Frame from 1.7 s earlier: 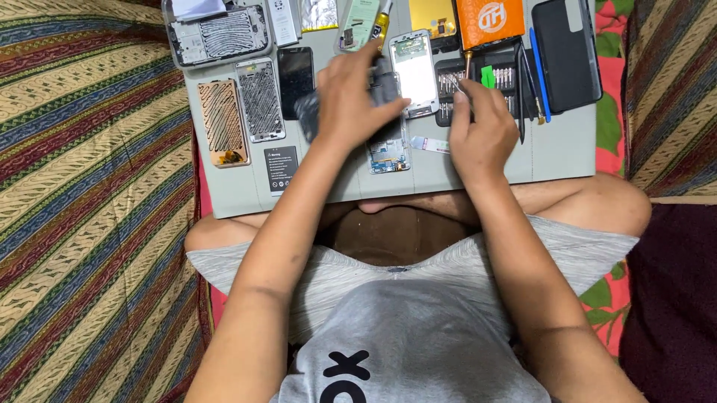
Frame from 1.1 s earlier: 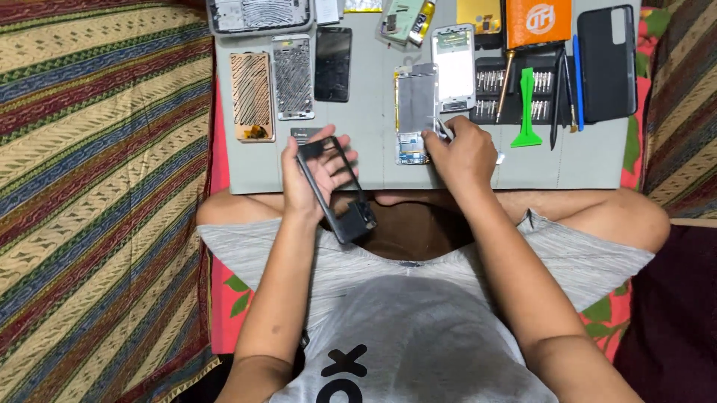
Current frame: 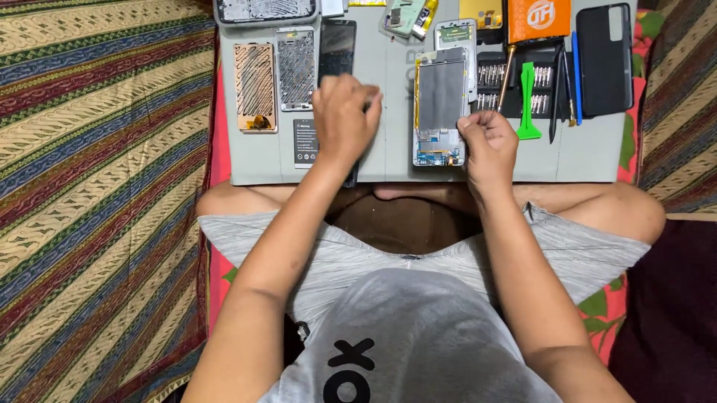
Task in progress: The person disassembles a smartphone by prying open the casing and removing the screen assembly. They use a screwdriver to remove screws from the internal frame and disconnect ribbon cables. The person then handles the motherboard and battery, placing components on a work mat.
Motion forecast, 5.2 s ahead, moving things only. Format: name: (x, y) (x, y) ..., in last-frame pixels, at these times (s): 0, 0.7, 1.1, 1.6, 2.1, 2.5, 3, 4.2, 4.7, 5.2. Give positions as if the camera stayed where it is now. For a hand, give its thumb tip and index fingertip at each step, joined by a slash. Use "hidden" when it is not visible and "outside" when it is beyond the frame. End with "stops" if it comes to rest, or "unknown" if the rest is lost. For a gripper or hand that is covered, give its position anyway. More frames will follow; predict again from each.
opened phone with blue motherboard: (440, 109) (443, 131) (402, 122) (398, 127) (398, 130) (398, 129) (398, 131) (391, 129) (420, 129) (405, 157)
curved metal tweezers: hidden hidden (438, 128) (433, 133) (436, 135) (435, 134) (436, 133) (431, 121) (470, 97) (483, 86)
left hand: (376, 94)/(375, 92) (394, 104)/(388, 109) (391, 147)/(397, 154) (383, 156)/(390, 161) (322, 121)/(328, 124) (392, 219)/(393, 218) (423, 191)/(416, 188) (433, 194)/(419, 199) (397, 212)/(405, 197) (377, 168)/(374, 152)
right hand: (466, 124)/(466, 124) (462, 142)/(465, 144) (426, 134)/(431, 141) (423, 137)/(427, 144) (423, 139)/(429, 144) (421, 140)/(427, 141) (422, 141)/(428, 133) (408, 136)/(415, 128) (453, 118)/(442, 103) (453, 93)/(461, 83)

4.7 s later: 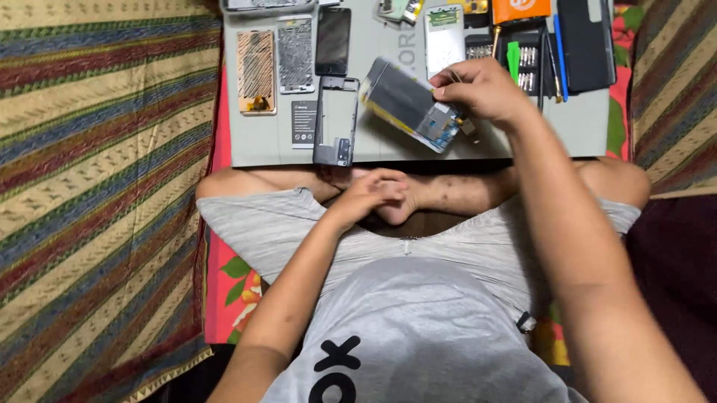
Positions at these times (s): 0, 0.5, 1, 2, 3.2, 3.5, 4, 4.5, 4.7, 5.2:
opened phone with blue motherboard: (411, 105) (398, 134) (398, 127) (403, 116) stops
curved metal tweezers: (457, 76) (468, 66) (433, 107) (434, 99) (435, 99) (431, 99) (435, 99) (436, 100) (435, 100) (439, 94)
left hand: (393, 191)/(401, 178) (373, 147)/(370, 134) (392, 115)/(392, 113) (392, 84)/(398, 114) (385, 87)/(392, 112) (386, 85)/(392, 111) (388, 85)/(393, 109) (391, 86)/(394, 111) (391, 83)/(396, 110) (383, 86)/(397, 107)
right hand: (443, 96)/(432, 84) (441, 73)/(448, 65) (414, 116)/(416, 106) (422, 110)/(424, 104) (423, 109)/(425, 104) (423, 108)/(425, 103) (423, 108)/(425, 103) (421, 109)/(423, 104) (422, 108)/(423, 103) (425, 102)/(427, 100)

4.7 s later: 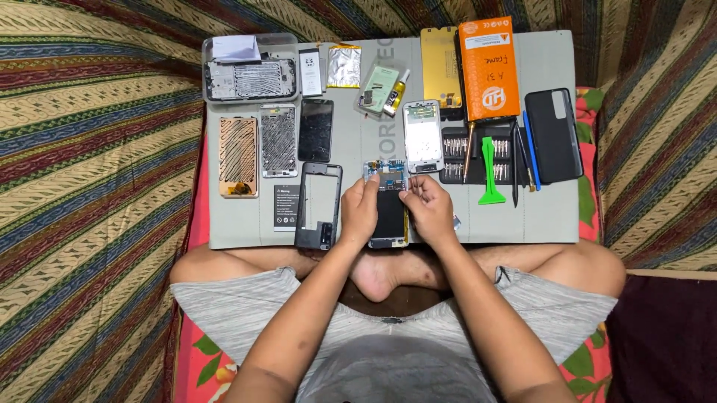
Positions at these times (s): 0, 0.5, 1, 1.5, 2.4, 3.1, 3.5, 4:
curved metal tweezers: (417, 188) (420, 184) (420, 186) (419, 176) stops
left hand: (373, 176)/(378, 201) (366, 184)/(380, 202) (369, 193)/(376, 212) (371, 187)/(380, 203) (369, 181)/(383, 191) (373, 188)/(385, 187) (375, 186)/(388, 180) (376, 188)/(385, 178)
right hand: (405, 196)/(405, 190) (407, 191)/(409, 189) (407, 190)/(407, 189) (415, 181)/(410, 188) stops

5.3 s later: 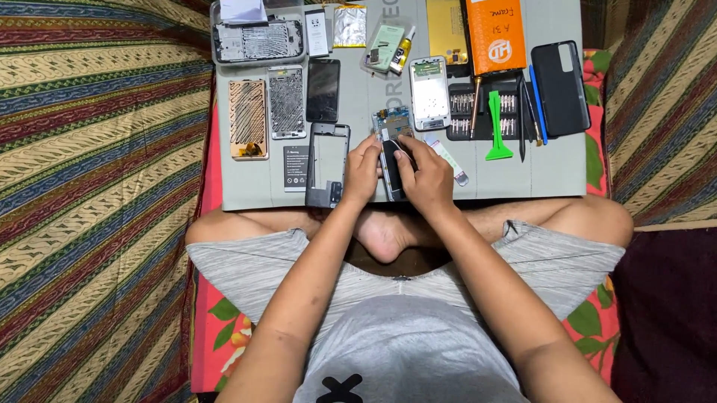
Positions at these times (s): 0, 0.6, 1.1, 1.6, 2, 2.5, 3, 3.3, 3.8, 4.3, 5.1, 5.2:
curved metal tweezers: (400, 147) (397, 148) (398, 148) (401, 148) (407, 152) (425, 146) (425, 149) (426, 147) (429, 153) stops
right hand: (398, 153)/(400, 139) (397, 156)/(396, 144) (402, 154)/(399, 144) (403, 156)/(400, 147) (405, 158)/(405, 145) (426, 153)/(425, 147) (428, 155)/(427, 149) (430, 154)/(429, 147) (427, 157)/(427, 150) (426, 159)/(426, 152) (416, 174)/(416, 174) (417, 169)/(417, 173)

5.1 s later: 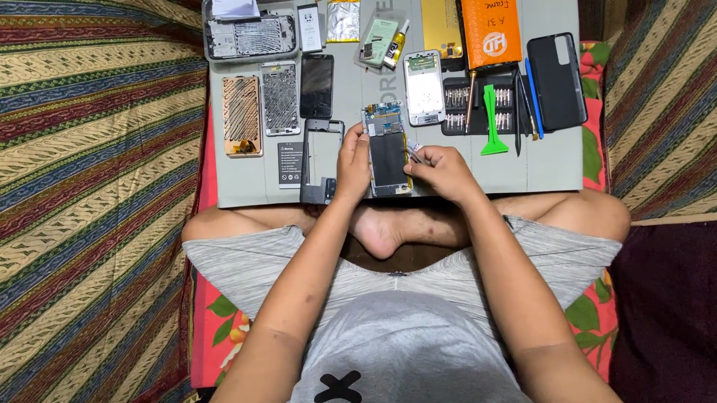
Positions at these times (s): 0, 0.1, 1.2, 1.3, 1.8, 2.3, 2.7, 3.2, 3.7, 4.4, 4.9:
opened phone with blue motherboard: (387, 149) (389, 147) (393, 138) (391, 139) (388, 146) (388, 149) (391, 149) (389, 146) (398, 153) (415, 167) (403, 162)
curved metal tweezers: (416, 156) (419, 152) (426, 139) (426, 140) (473, 141) (457, 151) (451, 157) stops
left hand: (359, 139)/(368, 124) (369, 140)/(372, 120) (390, 158)/(366, 113) (391, 157)/(366, 113) (367, 141)/(360, 119) (375, 153)/(365, 123) (369, 146)/(374, 125) (369, 162)/(369, 124) (375, 144)/(387, 129) (388, 139)/(410, 146) (379, 154)/(377, 118)
right hand: (410, 169)/(410, 170) (410, 165)/(410, 169) (419, 149)/(420, 160) (417, 149)/(420, 159) (488, 123)/(477, 111) (453, 156)/(454, 139) (444, 149)/(446, 136) (415, 163)/(414, 148) (431, 148)/(421, 142) (462, 160)/(443, 156) (441, 175)/(446, 132)

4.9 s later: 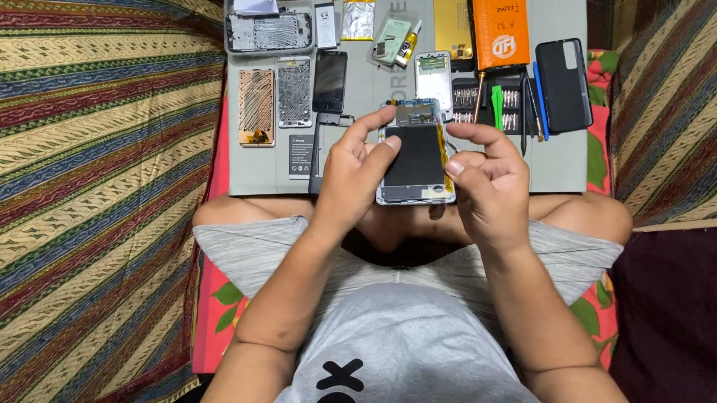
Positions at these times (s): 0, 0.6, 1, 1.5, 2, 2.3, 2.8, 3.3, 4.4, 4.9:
opened phone with blue motherboard: (414, 152) (416, 140) (425, 170) (400, 138) (383, 151) (389, 155) (382, 139) stops
gold precision screwdriver: (478, 98) (478, 98) (478, 98) (478, 98) (478, 98) (476, 95) (461, 106) (402, 160) (383, 170) (391, 170)
left hand: (392, 143)/(391, 111) (394, 160)/(353, 98) (399, 169)/(409, 137) (393, 156)/(376, 112) (386, 169)/(360, 135) (391, 204)/(369, 134) (394, 187)/(363, 130) (379, 184)/(373, 155) (381, 177)/(379, 154) (392, 180)/(402, 155)
right hand: (450, 164)/(457, 125) (435, 164)/(430, 149) (434, 161)/(431, 152) (434, 165)/(430, 155) (476, 126)/(480, 121) (478, 115)/(483, 109) (463, 127)/(469, 110) (393, 172)/(395, 164) (388, 173)/(395, 175) (397, 178)/(396, 178)

